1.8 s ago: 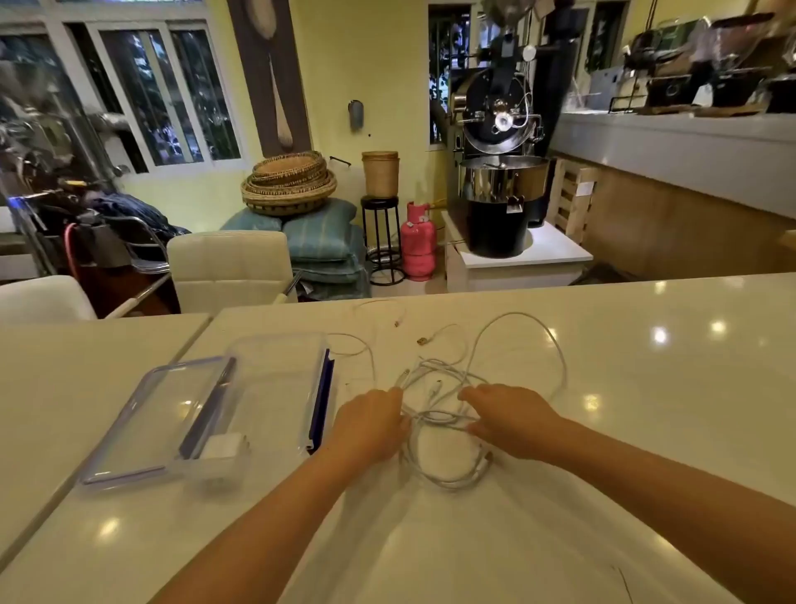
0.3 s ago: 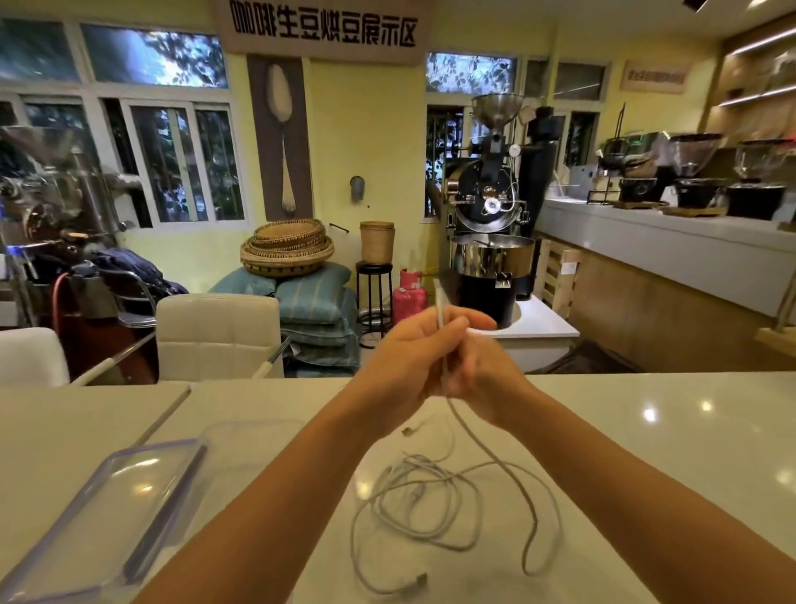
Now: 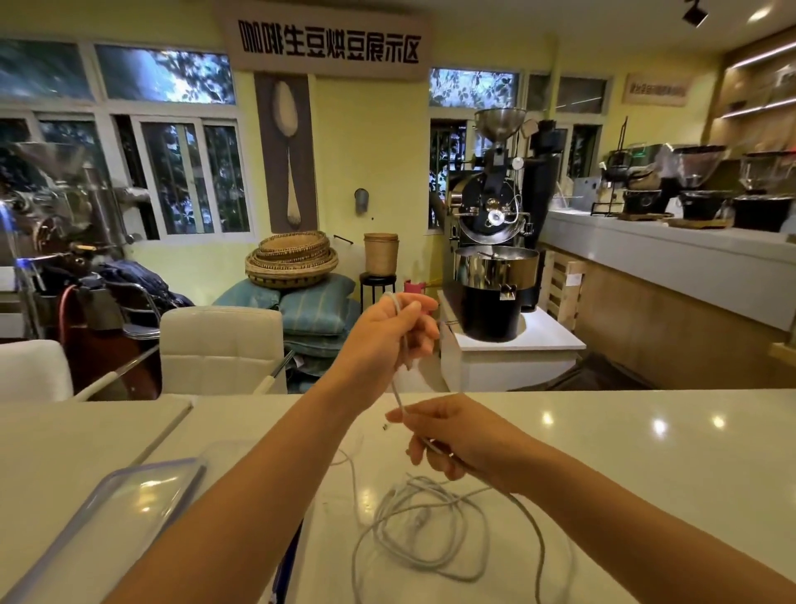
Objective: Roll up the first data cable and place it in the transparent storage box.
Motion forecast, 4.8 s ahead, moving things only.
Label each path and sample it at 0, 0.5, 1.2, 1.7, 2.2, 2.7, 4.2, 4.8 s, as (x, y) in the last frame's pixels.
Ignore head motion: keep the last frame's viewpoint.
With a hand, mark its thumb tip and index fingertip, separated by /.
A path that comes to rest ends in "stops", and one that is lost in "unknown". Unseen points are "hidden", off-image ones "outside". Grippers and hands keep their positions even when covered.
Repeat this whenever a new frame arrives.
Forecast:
thick white data cable: (417, 436) (433, 380) (477, 389) (434, 365) (442, 392) (467, 364) (439, 324) (418, 365)
left hand: (419, 303)/(440, 310) (448, 366)/(469, 391) (492, 367)/(522, 380) (437, 326)/(453, 347) (456, 368)/(459, 397) (484, 327)/(488, 355) (471, 290)/(470, 324) (449, 333)/(442, 376)
right hand: (401, 411)/(379, 420) (439, 343)/(446, 346) (443, 332)/(450, 347) (396, 441)/(373, 427) (458, 355)/(470, 357) (439, 301)/(435, 315) (399, 373)/(402, 386) (454, 312)/(453, 321)

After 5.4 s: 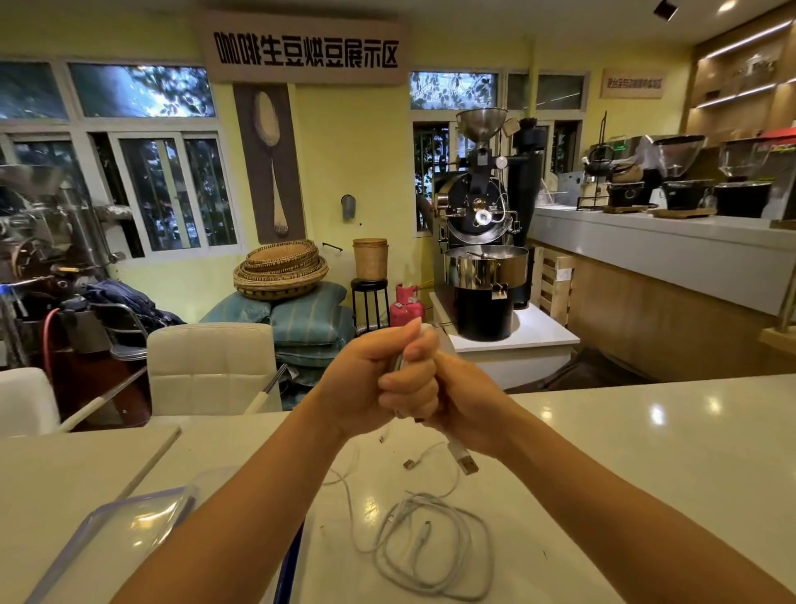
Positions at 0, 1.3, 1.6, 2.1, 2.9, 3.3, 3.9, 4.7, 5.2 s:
thick white data cable: (404, 364) (390, 351) (383, 353) (399, 361) (399, 357) (397, 349) (385, 337) (401, 342) (407, 359)
left hand: (445, 323)/(438, 357) (358, 316)/(376, 338) (362, 319)/(369, 340) (383, 323)/(391, 356) (379, 320)/(406, 334) (380, 310)/(405, 325) (352, 309)/(374, 315) (372, 314)/(388, 333) (387, 336)/(397, 364)
right hand: (406, 340)/(389, 381) (376, 393)/(375, 392) (376, 387)/(371, 395) (398, 355)/(386, 360) (398, 367)/(402, 368) (403, 362)/(410, 368) (402, 338)/(402, 359) (398, 354)/(398, 365) (397, 369)/(410, 368)

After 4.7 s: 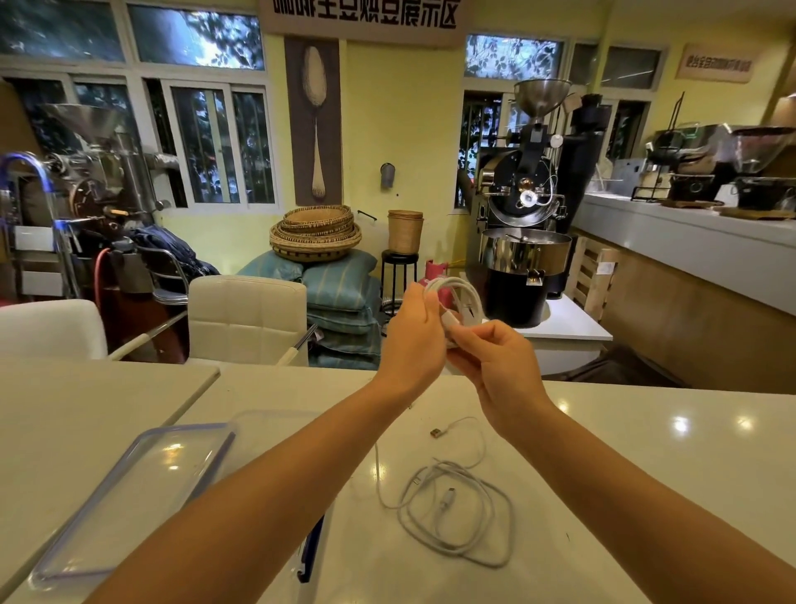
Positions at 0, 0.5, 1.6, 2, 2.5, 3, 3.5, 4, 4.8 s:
thick white data cable: (455, 309) (458, 328) (439, 340) (428, 341) (427, 340) (434, 350) (415, 368) (376, 390) (294, 426)
left hand: (428, 277)/(443, 298) (440, 302)/(448, 330) (417, 322)/(426, 336) (407, 326)/(419, 340) (401, 322)/(414, 336) (409, 334)/(410, 349) (401, 356)/(410, 366) (362, 365)/(368, 378) (280, 414)/(272, 407)
right hand: (450, 320)/(449, 331) (445, 337)/(459, 336) (428, 350)/(425, 352) (419, 347)/(411, 361) (418, 352)/(417, 360) (432, 365)/(432, 363) (408, 393)/(415, 377) (366, 417)/(373, 402) (286, 434)/(314, 411)

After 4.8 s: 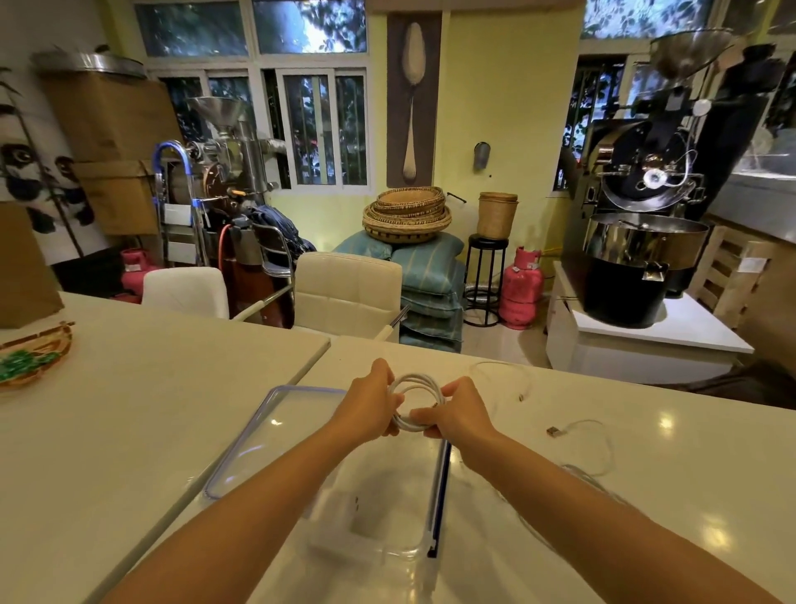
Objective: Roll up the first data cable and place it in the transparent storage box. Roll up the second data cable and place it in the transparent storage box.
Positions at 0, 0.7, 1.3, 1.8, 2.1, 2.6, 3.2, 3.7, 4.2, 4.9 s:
thick white data cable: (417, 402) (388, 425) (384, 437) (382, 442) (381, 443) (378, 441) (378, 441) (378, 441) (378, 441) hidden
thin white data cable: (504, 417) (504, 417) (504, 417) (504, 417) (504, 417) (504, 417) (504, 417) (504, 417) (701, 398) outside
left hand: (403, 388)/(396, 380) (366, 412)/(358, 407) (360, 423)/(358, 414) (365, 428)/(362, 424) (363, 428)/(363, 422) (370, 386)/(377, 370) (536, 383)/(528, 362) (560, 414)/(555, 397) (573, 390)/(567, 386) (702, 256)/(759, 267)
right hand: (409, 409)/(436, 391) (393, 420)/(407, 406) (376, 447)/(392, 428) (386, 441)/(390, 434) (388, 437)/(390, 434) (409, 399)/(415, 363) (591, 385)/(589, 359) (601, 424)/(616, 413) (602, 402)/(595, 397) (700, 246)/(678, 240)

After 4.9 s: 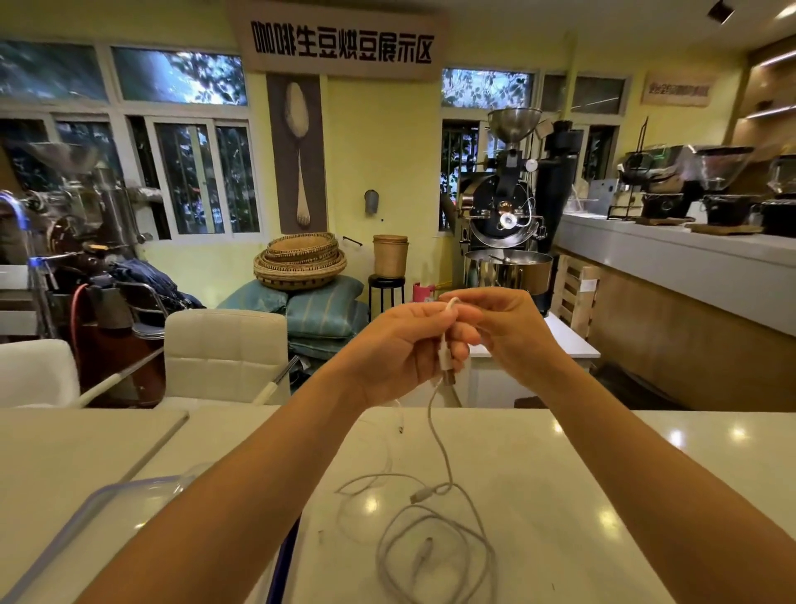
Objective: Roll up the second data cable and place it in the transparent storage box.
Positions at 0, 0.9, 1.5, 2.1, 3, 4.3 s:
thin white data cable: (434, 417) (484, 419) (516, 398) (492, 358) (491, 346) (478, 358)
left hand: (457, 310)/(487, 319) (444, 326)/(446, 345) (450, 330)/(469, 371) (435, 300)/(452, 334) (498, 278)/(526, 310) (476, 324)/(501, 371)
right hand: (452, 303)/(439, 298) (422, 360)/(435, 384) (455, 317)/(463, 327) (479, 448)/(456, 403) (498, 301)/(479, 333) (473, 314)/(477, 313)

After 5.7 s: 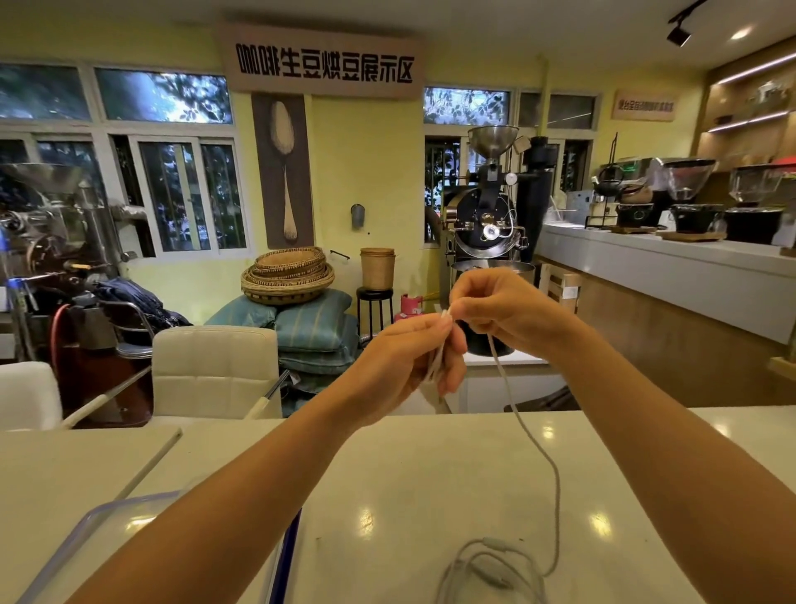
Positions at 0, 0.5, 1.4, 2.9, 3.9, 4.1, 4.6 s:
thin white data cable: (442, 349) (443, 329) (433, 367) (423, 372) (423, 373) (426, 372) (422, 379)
left hand: (449, 318)/(467, 356) (449, 287)/(463, 316) (453, 354)/(463, 375) (446, 357)/(454, 380) (415, 338)/(432, 353) (415, 334)/(442, 344) (419, 345)/(445, 355)
right hand: (434, 314)/(452, 315) (393, 375)/(393, 383) (441, 322)/(452, 316) (436, 341)/(443, 356) (430, 354)/(431, 365) (424, 343)/(417, 353) (424, 358)/(432, 333)

